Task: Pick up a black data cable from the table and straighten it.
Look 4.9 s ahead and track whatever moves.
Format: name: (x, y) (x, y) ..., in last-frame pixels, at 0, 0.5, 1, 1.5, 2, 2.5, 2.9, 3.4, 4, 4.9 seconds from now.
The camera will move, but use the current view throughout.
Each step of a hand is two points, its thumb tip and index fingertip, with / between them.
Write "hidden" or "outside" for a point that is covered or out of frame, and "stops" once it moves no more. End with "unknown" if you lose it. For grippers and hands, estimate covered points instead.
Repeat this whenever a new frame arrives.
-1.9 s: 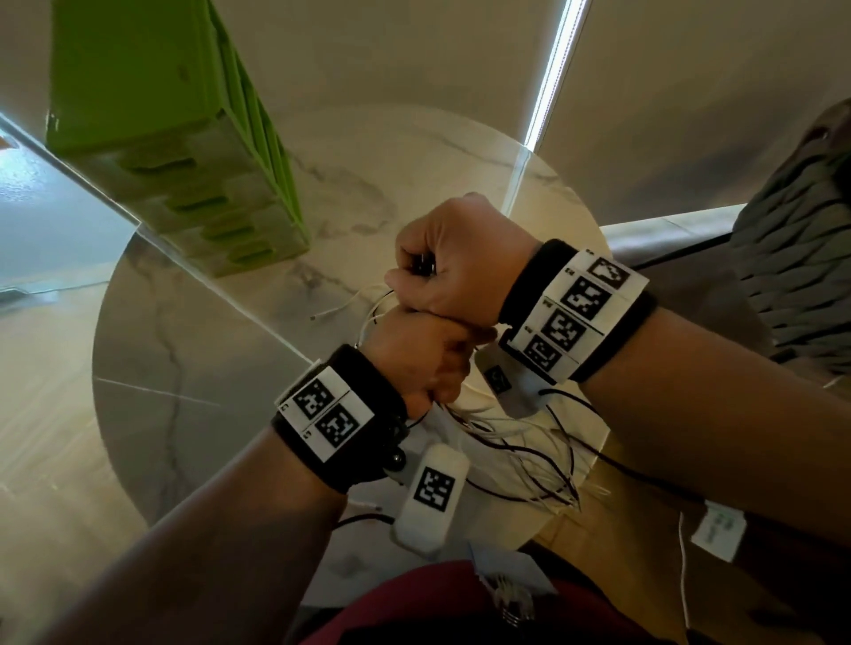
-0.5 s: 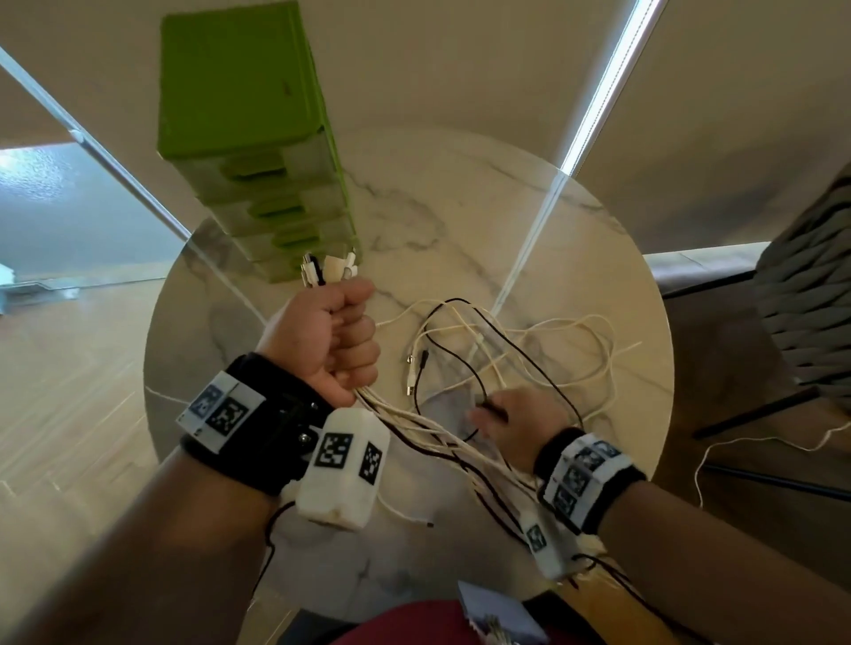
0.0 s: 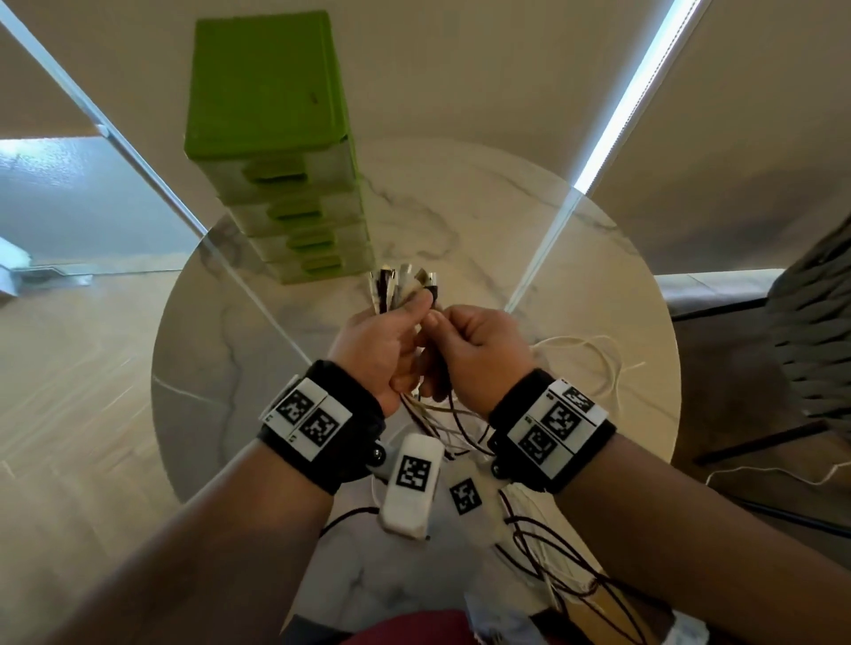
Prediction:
bundle of black and white data cables: (410, 392) (387, 359) (420, 395) (430, 394) (433, 390) (411, 382) (424, 393) (429, 367) (695, 443) (659, 450)
black data cable: (452, 399) (421, 342) (462, 290) (409, 260) (412, 230) (379, 220) (367, 239) (395, 242) (696, 274) (715, 361)
left hand: (427, 293)/(429, 320) (368, 272)/(377, 312) (439, 296)/(426, 328) (438, 286)/(438, 318) (435, 295)/(438, 323) (379, 281)/(393, 308) (422, 296)/(422, 319) (408, 255)/(418, 282) (754, 349)/(719, 363) (728, 407)/(706, 378)
right hand: (428, 316)/(419, 347) (419, 343)/(435, 359) (477, 288)/(485, 326) (429, 319)/(434, 339) (435, 321)/(437, 337) (439, 329)/(448, 339) (429, 327)/(432, 346) (503, 336)/(493, 343) (763, 413)/(756, 437) (714, 470)/(691, 425)

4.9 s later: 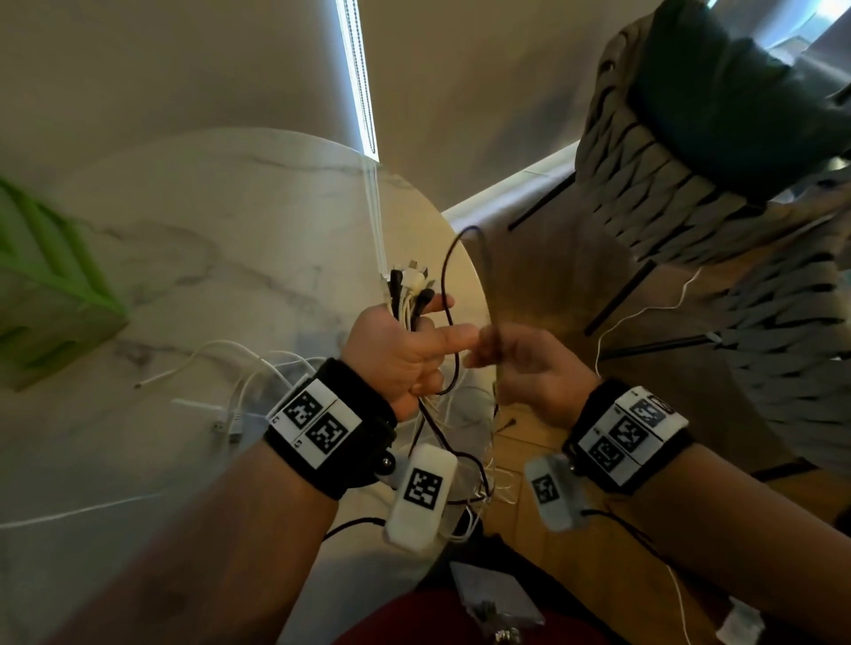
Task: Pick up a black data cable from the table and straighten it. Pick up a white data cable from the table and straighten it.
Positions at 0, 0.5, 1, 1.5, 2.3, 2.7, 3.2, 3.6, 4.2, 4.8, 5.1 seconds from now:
bundle of black and white data cables: (428, 399) (409, 398) (272, 374) (98, 447) (8, 637) (115, 542) (123, 509) (97, 500) (157, 514) (149, 487) (128, 477)
black data cable: (452, 286) (465, 378) hidden hidden hidden hidden hidden hidden hidden hidden hidden
white data cable: (246, 392) (246, 392) (246, 392) (246, 392) (179, 420) outside outside outside (54, 386) outside (18, 404)
left hand: (466, 330)/(452, 305) (415, 272)/(383, 320) (118, 231)/(166, 307) outside outside (22, 433)/(79, 438) (50, 404)/(79, 399) outside (29, 432)/(5, 461) outside (21, 368)/(87, 378)
right hand: (487, 391)/(466, 353) (478, 360)/(495, 276) (324, 404)/(385, 435) (203, 451)/(247, 467) (212, 501)/(215, 506) (102, 406)/(108, 432) (90, 460)/(118, 465) (150, 442)/(163, 448) (193, 335)/(199, 359) (154, 408)/(207, 412) (156, 379)/(205, 403)

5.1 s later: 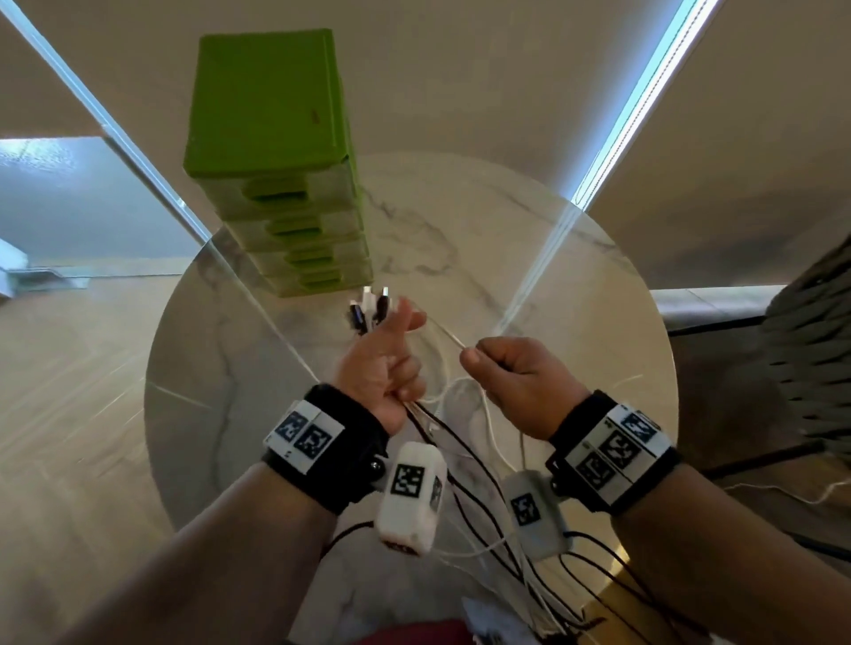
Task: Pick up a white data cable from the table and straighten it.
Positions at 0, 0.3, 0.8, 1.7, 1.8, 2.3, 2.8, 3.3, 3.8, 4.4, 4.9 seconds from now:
bundle of black and white data cables: (416, 415) (431, 388) (550, 415) (711, 505) (716, 508) (628, 404) (437, 394) (330, 412) (351, 415) (352, 366) (387, 426)
white data cable: (452, 338) (481, 342) (585, 417) (764, 517) (756, 479) hidden hidden hidden hidden hidden hidden
thin white data cable: (436, 331) (436, 331) (436, 331) (436, 331) (436, 331) (436, 331) (436, 331) (448, 338) (433, 317) (373, 359) (439, 338)
left hand: (400, 302)/(414, 326) (405, 277)/(415, 304) (536, 291)/(549, 319) (758, 387)/(755, 425) (759, 385)/(739, 423) (623, 303)/(592, 333) (357, 290)/(350, 320) (257, 299)/(232, 340) (344, 317)/(311, 335) (309, 278)/(324, 315) (424, 337)/(406, 348)
right hand: (462, 351)/(491, 388) (504, 378)/(502, 396) (586, 480)/(578, 489) (754, 543)/(742, 554) (775, 517)/(774, 521) (652, 476)/(659, 517) (495, 444)/(508, 454) (440, 418)/(423, 397) (419, 313)/(423, 343) (378, 365)/(411, 389) (442, 317)/(458, 349)

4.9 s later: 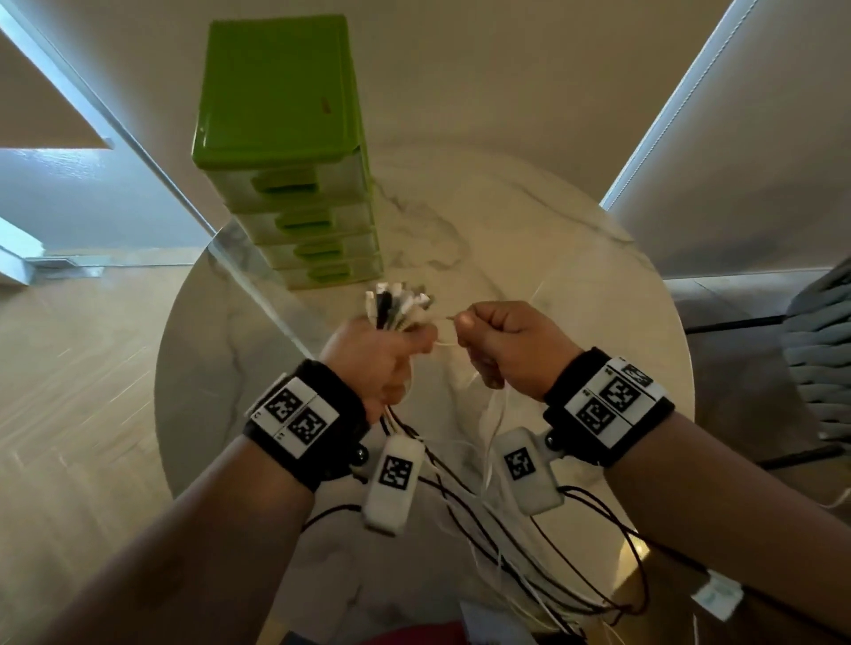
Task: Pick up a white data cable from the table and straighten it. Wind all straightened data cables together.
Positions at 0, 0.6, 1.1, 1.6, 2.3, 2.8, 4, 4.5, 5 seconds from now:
bundle of black and white data cables: (396, 426) (418, 398) (529, 403) (654, 442) (701, 423) (638, 433) (717, 458) (687, 354) (708, 306)
thin white data cable: (449, 335) (561, 305) (587, 378) (725, 476) hidden hidden hidden hidden hidden
left hand: (435, 335)/(416, 347) (420, 288)/(391, 300) (542, 294)/(540, 310) (718, 330)/(705, 354) (742, 289)/(673, 337) (664, 298)/(618, 336) (756, 523)/(742, 458) (740, 389)/(769, 409) (692, 331)/(746, 347)
right hand: (454, 315)/(469, 348) (558, 357)/(553, 370) (578, 441)/(607, 459) (737, 547)/(730, 563) (672, 463)/(711, 490) (663, 478)/(690, 513) (736, 475)/(760, 491) (733, 464)/(756, 484) (835, 425)/(834, 442)

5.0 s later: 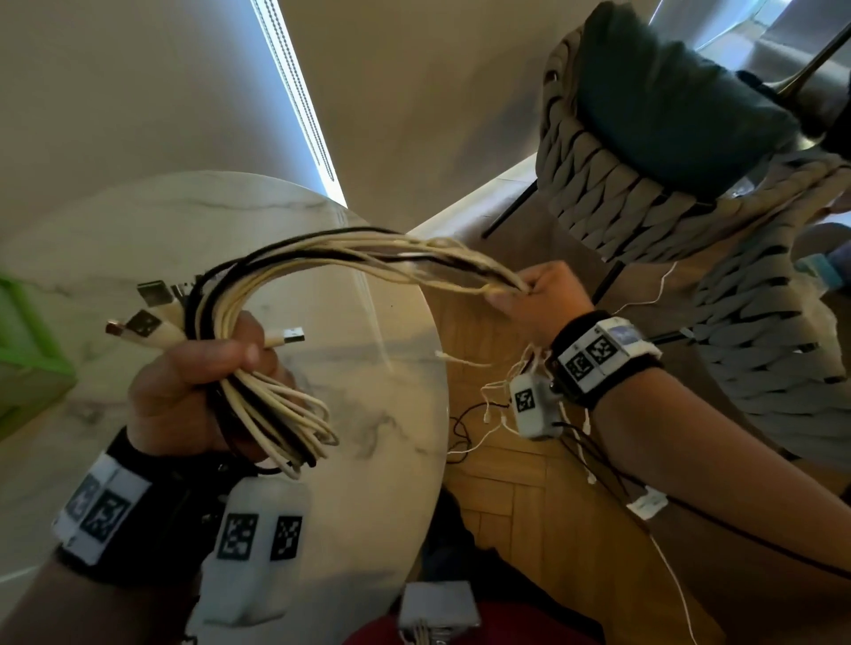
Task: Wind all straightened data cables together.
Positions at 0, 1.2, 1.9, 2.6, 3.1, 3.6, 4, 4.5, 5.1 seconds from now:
bundle of black and white data cables: (279, 273) (104, 484) (30, 494) (44, 535) outside outside (18, 498) outside outside
left hand: (244, 317)/(288, 308) (60, 406)/(61, 415) outside (106, 518)/(51, 589) outside outside (72, 503)/(15, 430) (9, 621)/(48, 626) outside
right hand: (490, 295)/(495, 310) (135, 493)/(173, 507) (86, 493)/(159, 496) (57, 527)/(79, 532) (7, 462)/(63, 476) (62, 529)/(80, 534) (85, 567)/(127, 549) outside outside

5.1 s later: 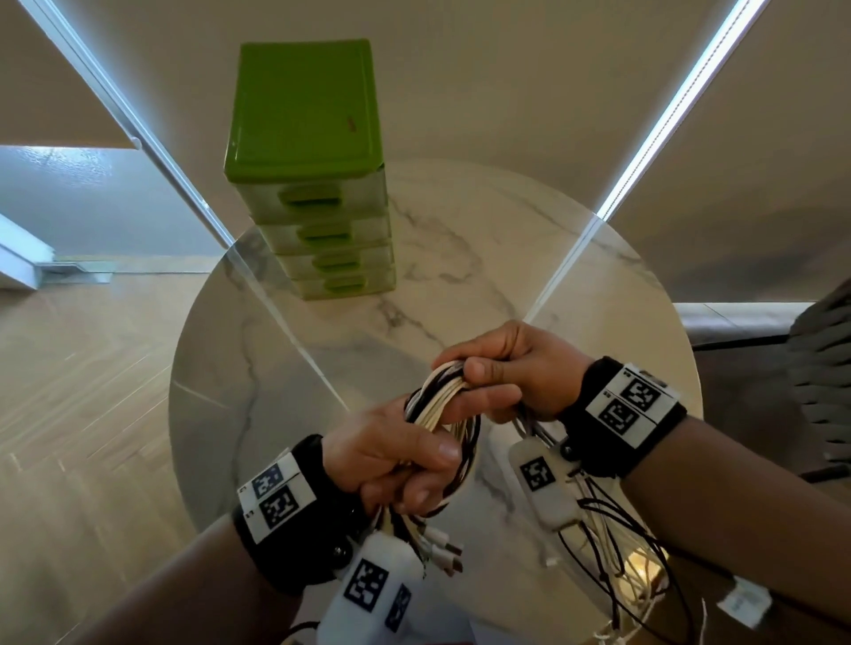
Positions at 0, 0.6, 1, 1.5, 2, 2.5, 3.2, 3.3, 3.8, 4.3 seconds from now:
bundle of black and white data cables: (439, 406) (417, 396) (396, 387) (450, 383) (468, 425) (430, 403) (431, 384) (433, 381) (423, 370) (424, 364)
left hand: (460, 455)/(517, 420) (449, 410)/(481, 334) (438, 391)/(412, 317) (458, 430)/(491, 329) (504, 425)/(497, 397) (429, 457)/(423, 427) (442, 419)/(451, 411) (446, 416)/(450, 398) (426, 404)/(446, 364) (429, 407)/(422, 400)
right hand: (453, 366)/(426, 364) (433, 411)/(425, 427) (442, 468)/(440, 471) (460, 480)/(474, 481) (497, 493)/(482, 493) (489, 467)/(504, 468) (491, 358)/(505, 372) (502, 393)/(508, 392) (530, 341)/(526, 361) (527, 334)/(531, 346)

